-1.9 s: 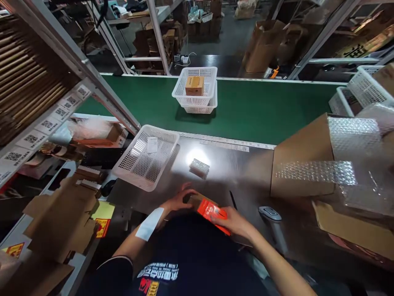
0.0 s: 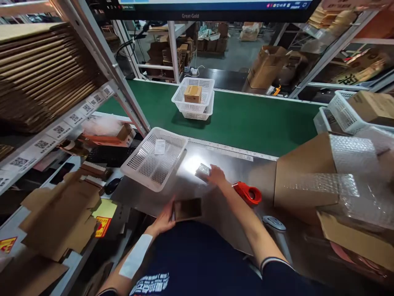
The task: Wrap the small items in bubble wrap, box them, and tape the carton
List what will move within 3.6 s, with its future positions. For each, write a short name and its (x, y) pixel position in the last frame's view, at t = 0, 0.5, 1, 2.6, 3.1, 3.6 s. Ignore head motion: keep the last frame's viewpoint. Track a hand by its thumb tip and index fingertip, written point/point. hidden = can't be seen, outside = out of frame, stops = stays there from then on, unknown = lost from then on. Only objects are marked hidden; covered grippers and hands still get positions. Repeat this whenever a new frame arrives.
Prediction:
orange tape dispenser: (248, 193) (248, 193) (248, 193) hidden (211, 213) (210, 211)
small brown carton: (187, 209) (198, 212) hidden (202, 213) (199, 209) (197, 206)
small bubble-wrapped item: (204, 173) (199, 204) hidden hidden hidden hidden
left hand: (177, 221)/(177, 196) (188, 215)/(193, 200) unknown
right hand: (210, 176)/(211, 169) (206, 214)/(198, 195) (211, 216)/(211, 200) unknown

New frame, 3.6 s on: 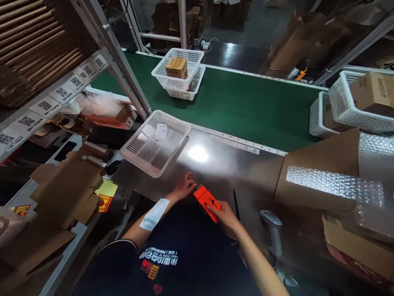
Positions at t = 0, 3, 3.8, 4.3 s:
orange tape dispenser: (207, 202) hidden (253, 187) (251, 190)
small brown carton: (196, 193) hidden (199, 183) (199, 183)

